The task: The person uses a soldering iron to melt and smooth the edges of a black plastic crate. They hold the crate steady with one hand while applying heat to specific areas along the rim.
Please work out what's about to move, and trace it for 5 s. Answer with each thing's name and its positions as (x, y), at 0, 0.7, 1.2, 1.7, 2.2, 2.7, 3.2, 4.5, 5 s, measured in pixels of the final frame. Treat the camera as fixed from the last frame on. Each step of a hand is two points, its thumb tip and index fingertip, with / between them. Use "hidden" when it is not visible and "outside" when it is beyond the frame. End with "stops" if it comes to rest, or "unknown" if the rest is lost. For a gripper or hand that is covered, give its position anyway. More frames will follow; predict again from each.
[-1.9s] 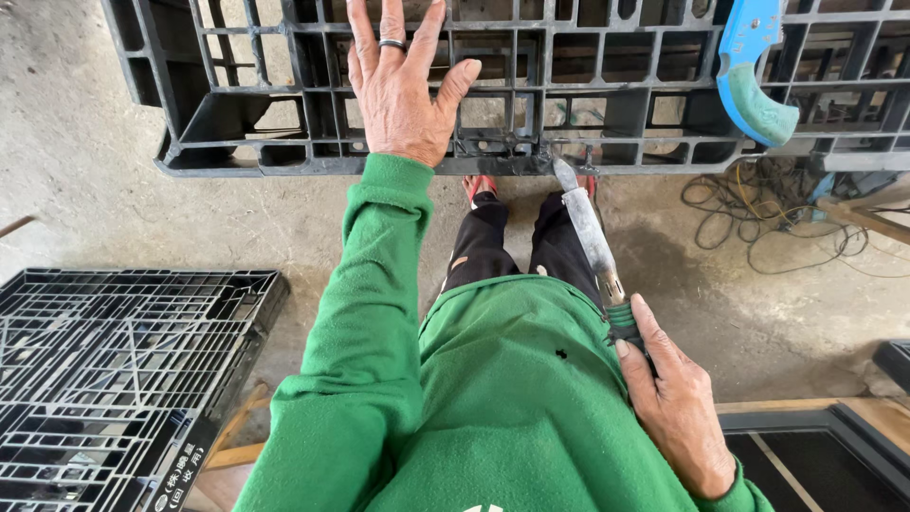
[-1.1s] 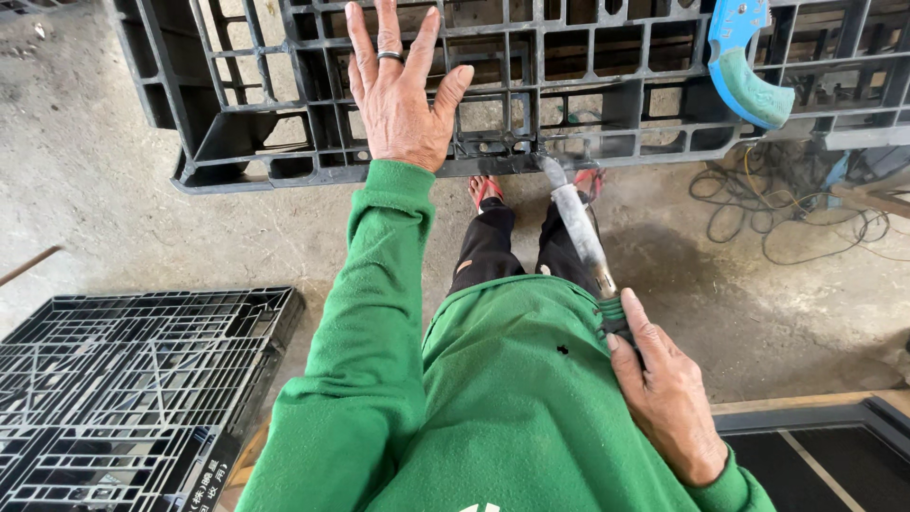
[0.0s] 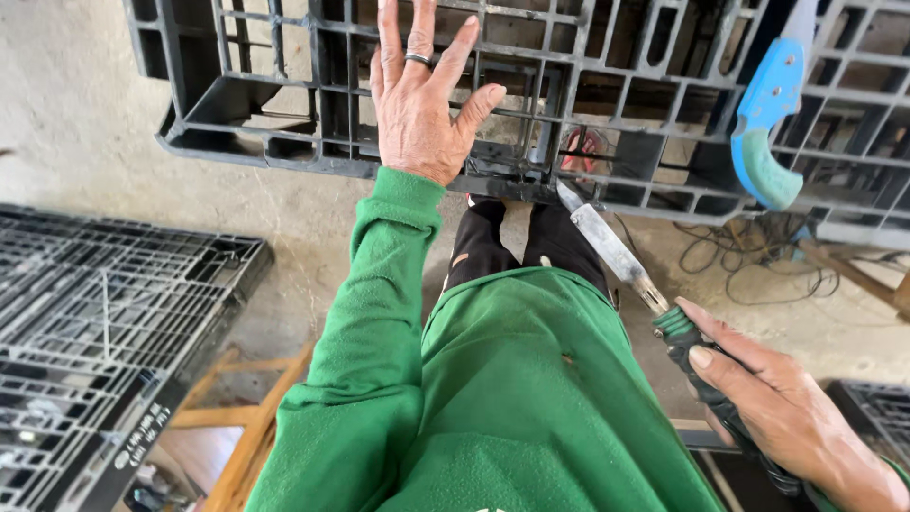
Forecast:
soldering iron with green and black handle: (658, 304) (740, 224) (751, 200) (753, 220) (667, 308) (660, 296) (606, 304) (591, 283) (603, 249)
left hand: (502, 91)/(471, 27) (495, 86)/(455, 31) (503, 91)/(465, 37) (506, 92)/(472, 37) (504, 98)/(472, 44) (493, 88)/(465, 36) (466, 207)/(452, 157) (440, 172)/(443, 153) (431, 165)/(423, 154)
right hand: (698, 361)/(685, 315) (826, 226)/(781, 219) (812, 194)/(777, 189) (801, 228)/(744, 228) (700, 354)/(693, 309) (688, 347)/(684, 285) (625, 359)/(631, 301) (590, 341)/(617, 295) (615, 304)/(628, 251)

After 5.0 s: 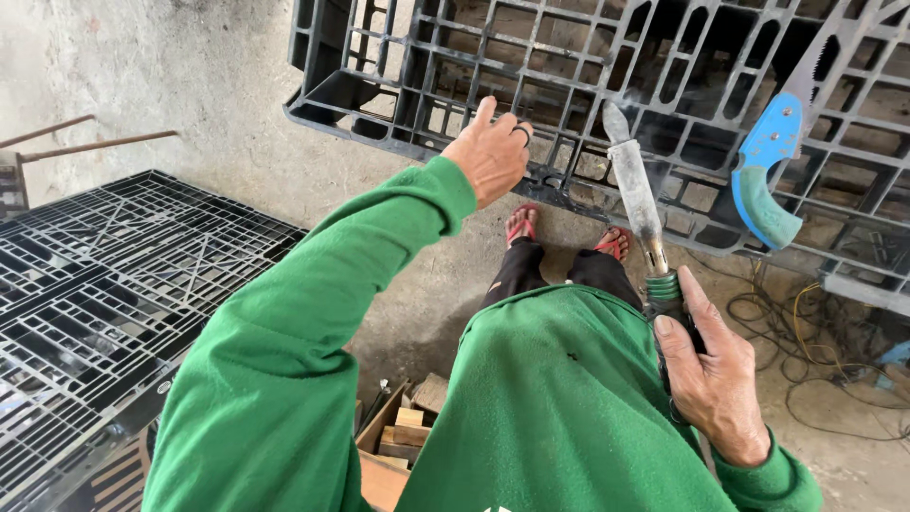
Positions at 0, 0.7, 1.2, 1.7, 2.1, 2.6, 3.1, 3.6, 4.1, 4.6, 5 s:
soldering iron with green and black handle: (658, 265) (660, 265) (600, 315) (537, 342) (494, 283) (457, 275) (450, 257) (456, 249) (465, 253) (460, 254) (481, 330)
left hand: (510, 167)/(507, 158) (512, 126)/(521, 118) (571, 150)/(573, 155) (596, 120)/(533, 112) (594, 138)/(532, 110) (569, 133)/(550, 115) (565, 107)/(543, 125) (561, 97)/(543, 118) (573, 91)/(529, 110) (570, 92)/(526, 106) (534, 123)/(526, 122)
right hand: (662, 323)/(685, 271) (659, 342)/(656, 285) (558, 382)/(607, 333) (511, 397)/(546, 355) (467, 329)/(498, 297) (422, 311)/(457, 284) (414, 295)/(450, 265) (420, 286)/(460, 256) (434, 294)/(470, 258) (429, 298)/(466, 263) (442, 363)/(477, 340)

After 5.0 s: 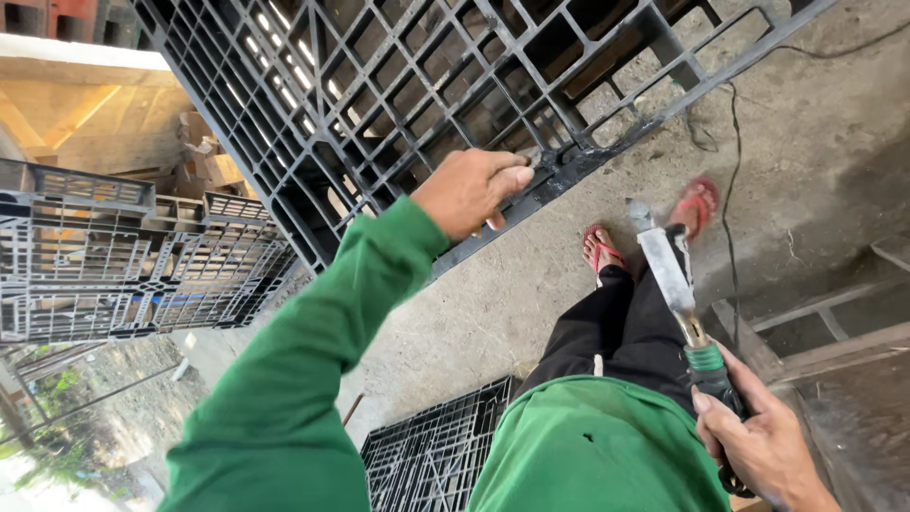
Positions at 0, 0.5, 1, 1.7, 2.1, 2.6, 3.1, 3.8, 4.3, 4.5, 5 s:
soldering iron with green and black handle: (695, 337) (706, 340) (689, 372) (680, 374) (701, 375) (650, 387) (632, 392) (657, 372) (687, 331) (693, 327) (701, 323)
left hand: (523, 170)/(521, 170) (538, 175)/(521, 191) (505, 231)/(514, 218) (496, 237)/(535, 198) (489, 212)/(512, 197) (495, 206)/(520, 190) (493, 190)/(510, 188) (487, 201)/(490, 189) (502, 207)/(502, 202) (502, 198)/(501, 195) (508, 199)/(503, 192)
right hand: (699, 403)/(705, 348) (707, 409)/(718, 348) (670, 432)/(694, 380) (652, 431)/(680, 382) (675, 438)/(703, 384) (623, 459)/(661, 391) (611, 464)/(650, 403) (640, 441)/(675, 371) (698, 415)/(706, 332) (707, 409)/(715, 326) (719, 403)/(718, 321)

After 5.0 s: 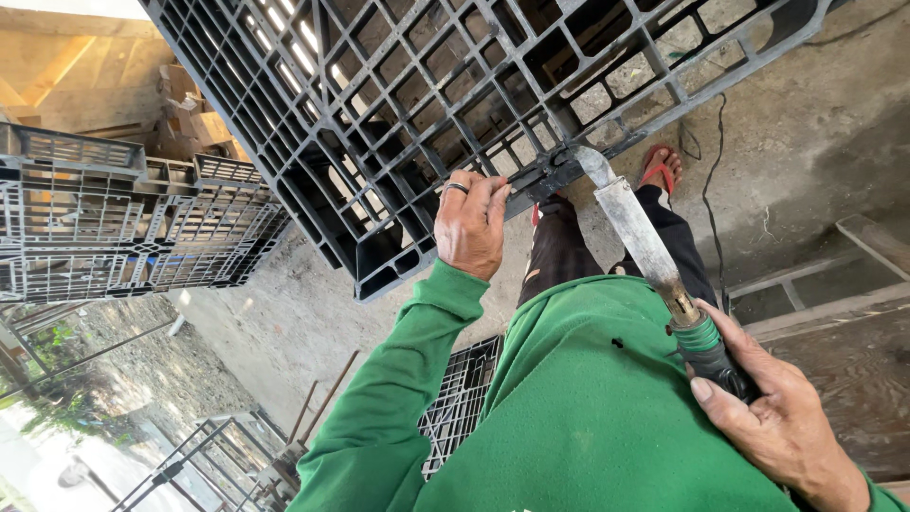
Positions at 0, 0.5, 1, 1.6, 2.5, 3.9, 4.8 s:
soldering iron with green and black handle: (685, 313) (693, 311) (696, 309) (669, 302) (563, 321) (531, 315) (533, 312)
left hand: (505, 190)/(500, 183) (501, 194)/(503, 180) (505, 199)/(505, 184) (497, 185)/(500, 175) (505, 164)/(519, 138) (498, 165)/(501, 156) (498, 165)/(502, 156)
right hand: (696, 388)/(701, 311) (707, 384)/(711, 306) (709, 384)/(714, 305) (684, 383)/(693, 298) (558, 409)/(589, 342) (515, 400)/(553, 329) (521, 401)/(554, 328)

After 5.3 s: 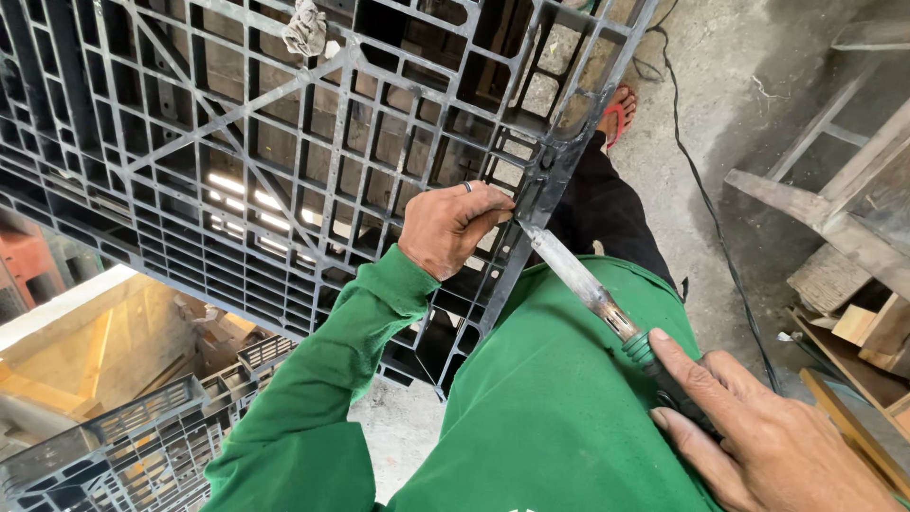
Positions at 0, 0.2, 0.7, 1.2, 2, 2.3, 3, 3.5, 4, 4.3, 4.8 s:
soldering iron with green and black handle: (626, 330) (625, 328) (614, 330) (613, 330) (618, 329) (614, 330) (637, 306) (655, 282) (651, 276) (658, 252) (686, 247)
left hand: (506, 215)/(508, 202) (504, 216)/(506, 203) (503, 217)/(507, 204) (503, 219)/(507, 206) (503, 217)/(507, 206) (504, 217)/(507, 207) (507, 216)/(507, 206) (512, 212)/(519, 203) (511, 209)/(519, 202) (510, 215)/(523, 204) (514, 226)/(535, 203)
right hand: (672, 427)/(663, 340) (665, 426)/(658, 333) (660, 427)/(652, 342) (658, 425)/(651, 340) (660, 422)/(656, 343) (660, 425)/(656, 344) (694, 396)/(655, 317) (731, 384)/(680, 289) (746, 381)/(682, 284) (780, 347)/(690, 251) (790, 335)/(714, 248)

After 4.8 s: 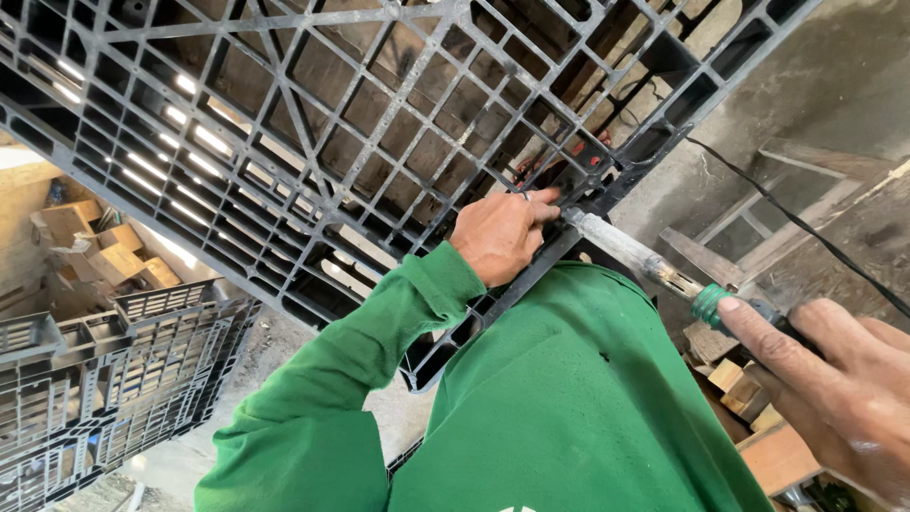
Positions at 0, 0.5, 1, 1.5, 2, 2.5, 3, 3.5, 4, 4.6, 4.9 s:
soldering iron with green and black handle: (690, 290) (677, 284) (673, 283) (673, 281) (673, 283) (708, 324) (665, 338) (630, 319) (626, 315) (707, 255) (734, 249)
left hand: (531, 232)/(553, 215) (534, 236)/(551, 213) (530, 233)/(551, 213) (527, 232)/(554, 214) (526, 233)/(555, 208) (538, 221)/(542, 208) (534, 212)/(529, 203) (534, 207)/(531, 197) (540, 209)/(534, 204) (533, 208)/(528, 196) (527, 201)/(523, 192)
right hand: (761, 383)/(718, 297) (757, 377)/(704, 294) (758, 378)/(699, 298) (755, 379)/(702, 295) (761, 380)/(712, 297) (746, 416)/(745, 338) (691, 421)/(691, 358) (652, 395)/(655, 326) (646, 389)/(649, 323) (749, 341)/(734, 271) (791, 340)/(769, 266)

